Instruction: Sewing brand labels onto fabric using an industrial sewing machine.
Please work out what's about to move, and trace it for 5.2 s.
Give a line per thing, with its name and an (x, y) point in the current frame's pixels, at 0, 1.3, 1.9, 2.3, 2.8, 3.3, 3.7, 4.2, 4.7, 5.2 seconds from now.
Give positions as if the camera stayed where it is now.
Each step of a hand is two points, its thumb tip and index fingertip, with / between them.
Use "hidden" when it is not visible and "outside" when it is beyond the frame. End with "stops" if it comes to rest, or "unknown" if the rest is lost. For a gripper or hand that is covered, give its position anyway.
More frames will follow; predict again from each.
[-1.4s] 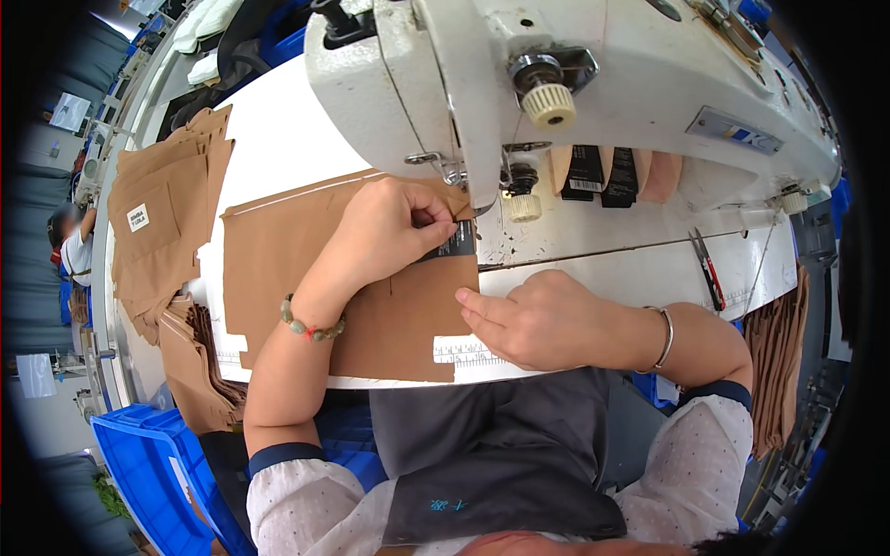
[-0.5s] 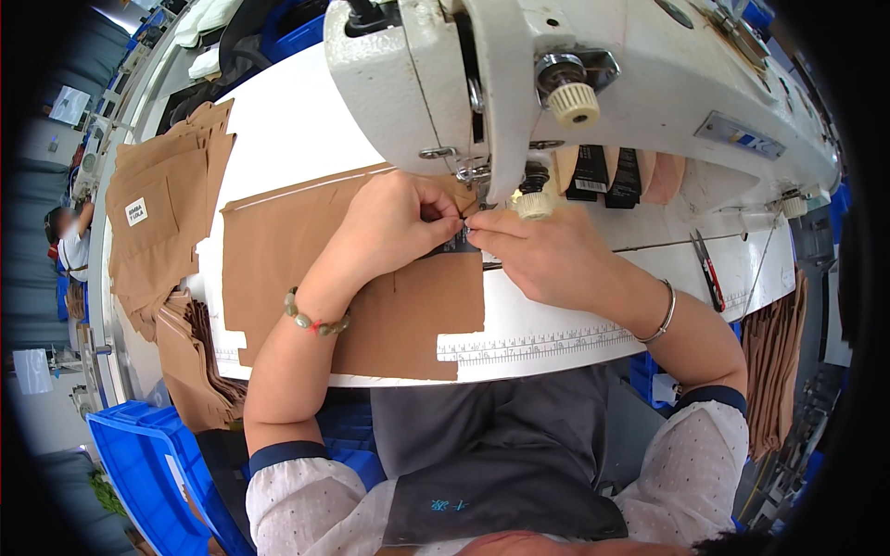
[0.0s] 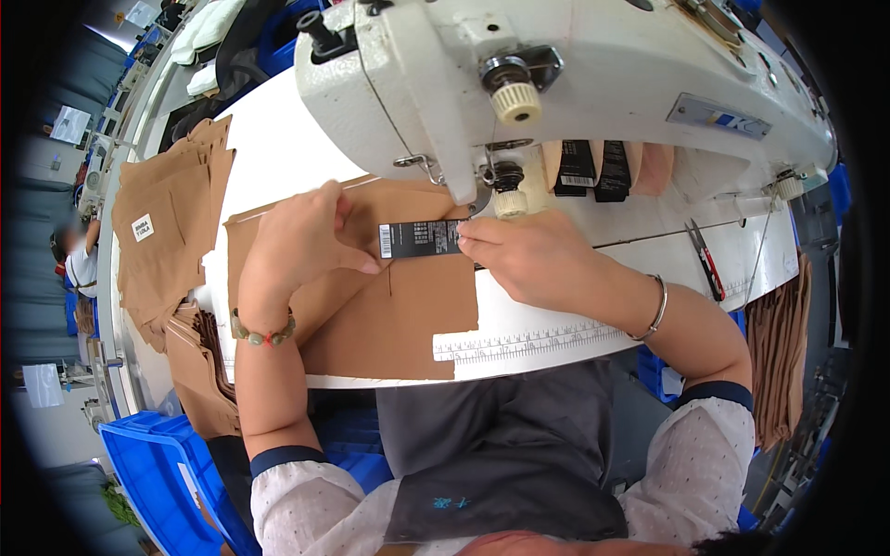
brown fabric bag panel: (359, 289) (350, 276) (353, 278) (352, 278) (349, 272) (347, 249) (351, 250) (350, 252) (338, 222) (334, 209)
left hand: (369, 255)/(336, 230) (426, 283)/(451, 240) (430, 271)/(454, 241) (430, 282)/(458, 243) (436, 281)/(462, 233) (430, 242)/(450, 202) (436, 290)/(458, 270) (441, 310)/(458, 276) (426, 245)/(457, 230) (420, 213)/(447, 194)
right hand: (493, 259)/(468, 246) (500, 265)/(475, 249) (498, 265)/(474, 249) (496, 269)/(496, 262) (495, 253)/(485, 239) (498, 229)/(492, 222) (501, 240)/(489, 232) (509, 285)/(479, 280) (496, 242)/(487, 237) (499, 230)/(501, 227)

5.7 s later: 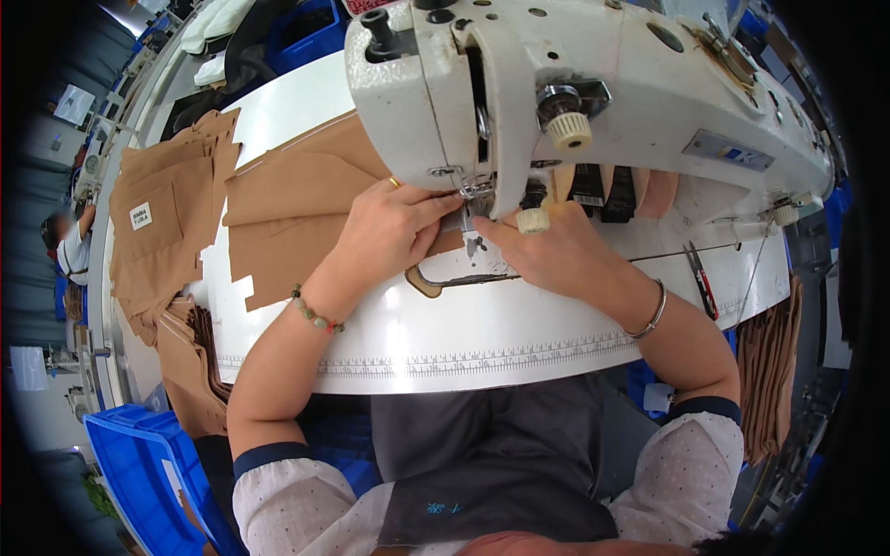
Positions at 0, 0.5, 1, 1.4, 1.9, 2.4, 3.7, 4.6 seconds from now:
brown fabric bag panel: (342, 211) (345, 210) (372, 311) (384, 316) (383, 314) (383, 311) (383, 307) (383, 303)
left hand: (429, 218)/(457, 202) (393, 218)/(392, 184) (363, 290)/(330, 291) (424, 292)/(436, 268) (437, 240)/(438, 226) (449, 239)/(432, 237) (454, 249)/(466, 230) (454, 257)/(466, 224)
right hand: (507, 243)/(508, 240) (496, 266)/(488, 256) (467, 326)/(441, 282) (469, 314)/(464, 287) (476, 294)/(465, 281) (486, 301)/(481, 290) (494, 311)/(491, 299) (492, 290)/(493, 282)

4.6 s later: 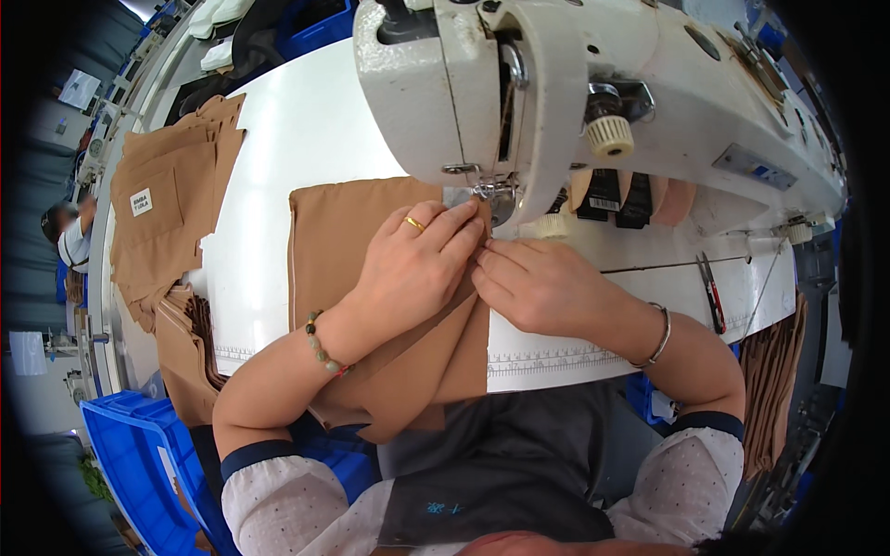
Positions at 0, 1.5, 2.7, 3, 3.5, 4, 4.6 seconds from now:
brown fabric bag panel: (387, 300) (401, 334) (403, 339) (399, 335) (399, 319) (397, 289) (396, 270)
left hand: (461, 255)/(476, 222) (463, 441)/(482, 439) (295, 393)/(292, 387) (297, 390)/(305, 398) (304, 383)/(306, 391) (300, 337)/(298, 351) (300, 299)/(294, 314)
right hand: (500, 292)/(501, 284) (494, 446)/(491, 448) (501, 457)/(496, 454) (494, 465)/(505, 461) (500, 451)/(514, 445) (501, 408)/(516, 404) (508, 380)/(510, 374)

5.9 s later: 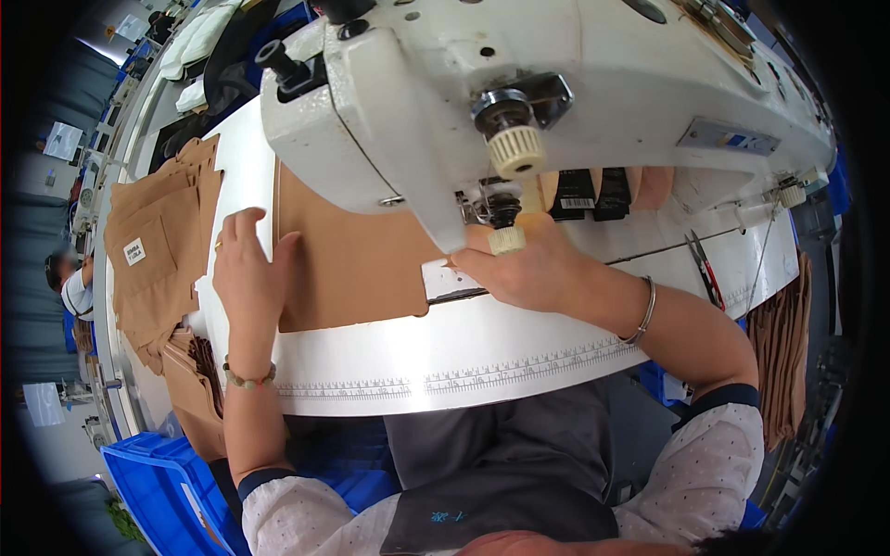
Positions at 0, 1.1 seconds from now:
brown fabric bag panel: (355, 243) (319, 214)
left hand: (287, 231)/(271, 229) (417, 254)/(444, 232)

